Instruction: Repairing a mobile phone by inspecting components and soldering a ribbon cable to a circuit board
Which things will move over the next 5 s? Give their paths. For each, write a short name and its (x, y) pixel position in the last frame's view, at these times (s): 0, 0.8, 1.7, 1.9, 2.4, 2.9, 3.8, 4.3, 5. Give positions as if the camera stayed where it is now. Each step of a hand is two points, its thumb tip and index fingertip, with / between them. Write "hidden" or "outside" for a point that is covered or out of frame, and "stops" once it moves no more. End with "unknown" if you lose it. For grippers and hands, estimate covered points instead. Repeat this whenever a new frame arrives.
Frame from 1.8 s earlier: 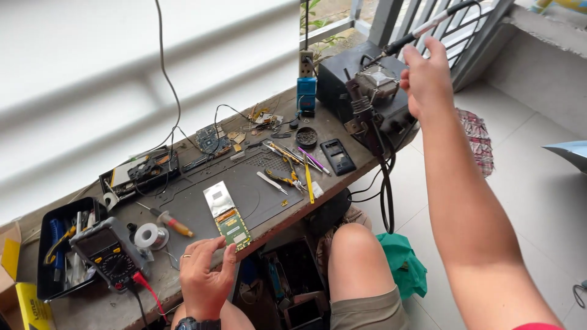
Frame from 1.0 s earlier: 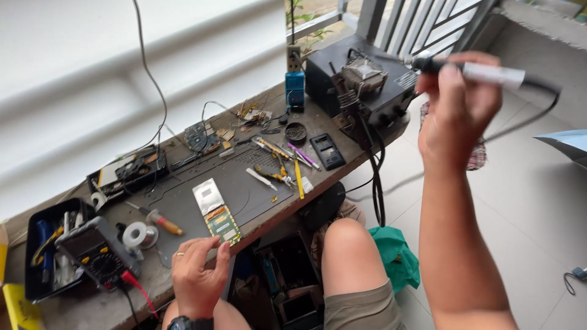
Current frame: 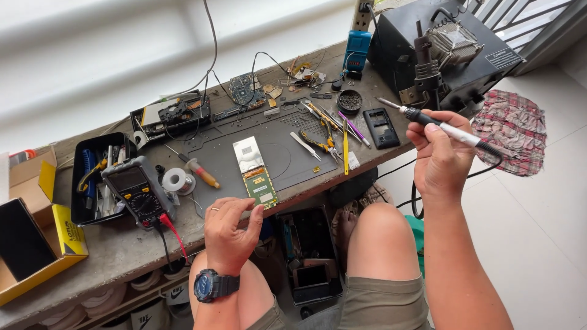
black and white soldering iron: (438, 126) (406, 151) (520, 61) (511, 67) (491, 111) (495, 93) (512, 95) (530, 117) (496, 114)
left hand: (260, 206)/(255, 206) (264, 205)/(258, 203) (268, 203)/(264, 204) (271, 203)/(266, 203) stops
right hand: (428, 125)/(431, 117) (399, 147)/(402, 141) (506, 53)/(511, 47) (499, 61)/(507, 54) (476, 107)/(486, 99) (487, 86)/(490, 81) (515, 81)/(510, 89) (538, 108)/(531, 110) (485, 114)/(492, 105)

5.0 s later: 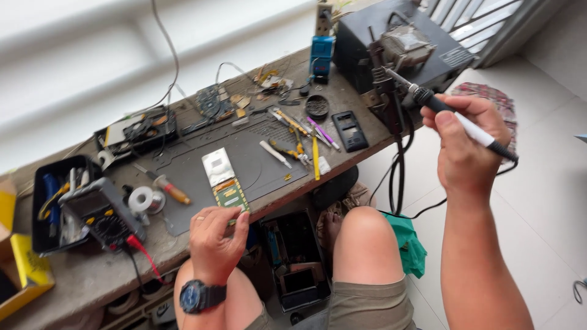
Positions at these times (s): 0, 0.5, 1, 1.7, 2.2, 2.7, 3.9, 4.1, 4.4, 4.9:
black and white soldering iron: (449, 114) (351, 172) (354, 170) (267, 173) (215, 191) (215, 205) (187, 247) (187, 243) (189, 241) (185, 246)
grey digital multimeter: (101, 215) (101, 215) (101, 215) (98, 218) (93, 214) (80, 222) stops
strand of solder wire: (166, 224) (166, 224) (166, 224) (166, 224) (166, 224) (166, 224) (145, 232) (150, 224) (151, 226) (142, 228)
left hand: (244, 213)/(242, 212) (268, 179)/(272, 176) (277, 152)/(278, 155) (139, 227)/(93, 236) (134, 235)/(74, 235) (122, 241)/(54, 241) (139, 242)/(143, 243) (143, 232)/(148, 235) (141, 233)/(147, 236) (133, 237)/(139, 239)
right hand: (439, 114)/(445, 105) (345, 166)/(347, 161) (352, 166)/(353, 161) (258, 173)/(261, 165) (205, 191)/(209, 183) (204, 208)/(206, 198) (182, 251)/(170, 252) (184, 248)/(172, 251) (187, 245)/(174, 252) (183, 248)/(173, 255)

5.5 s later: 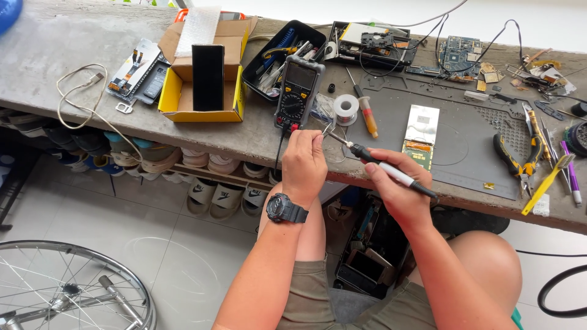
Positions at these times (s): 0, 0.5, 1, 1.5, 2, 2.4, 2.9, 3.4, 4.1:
black and white soldering iron: (378, 163) (395, 159) (380, 167) (375, 172) (380, 167) (387, 165) (387, 165) (383, 170) (363, 178)
right hand: (369, 164)/(372, 155) (388, 157)/(390, 150) (368, 169)/(376, 158) (363, 171)/(367, 162) (373, 165)/(379, 156) (375, 159)/(382, 155) (380, 158)/(385, 157) (372, 166)/(379, 160) (360, 179)/(347, 182)

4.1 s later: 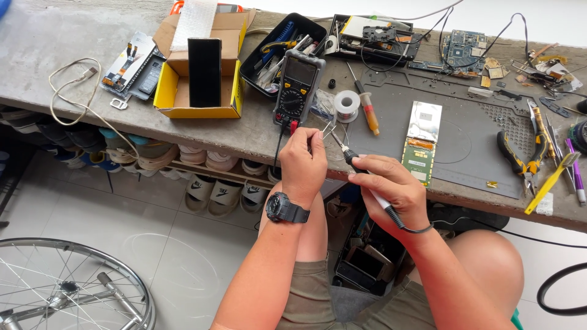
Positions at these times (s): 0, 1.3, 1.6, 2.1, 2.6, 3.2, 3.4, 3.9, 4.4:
black and white soldering iron: (365, 177) (390, 162) (383, 163) (386, 165) (377, 170) (371, 175) (392, 162) (405, 156) (388, 162)
right hand: (362, 177)/(349, 181) (379, 163)/(388, 157) (374, 162)/(384, 156) (375, 162)/(387, 157) (365, 165)/(375, 160) (362, 173)/(360, 174) (381, 162)/(389, 158) (409, 151)/(407, 151) (380, 159)/(390, 156)

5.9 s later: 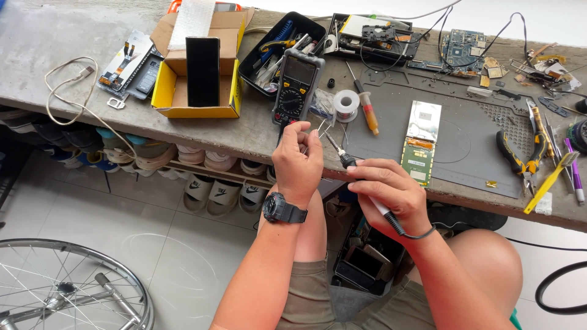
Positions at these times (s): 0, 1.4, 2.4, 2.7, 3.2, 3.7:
black and white soldering iron: (363, 181) (388, 169) (384, 177) (377, 178) (383, 176) (390, 169)
right hand: (358, 181)/(350, 190) (381, 164)/(392, 161) (373, 170)/(383, 167) (368, 176)/(370, 176) (374, 175)/(373, 178) (385, 166)/(392, 161)

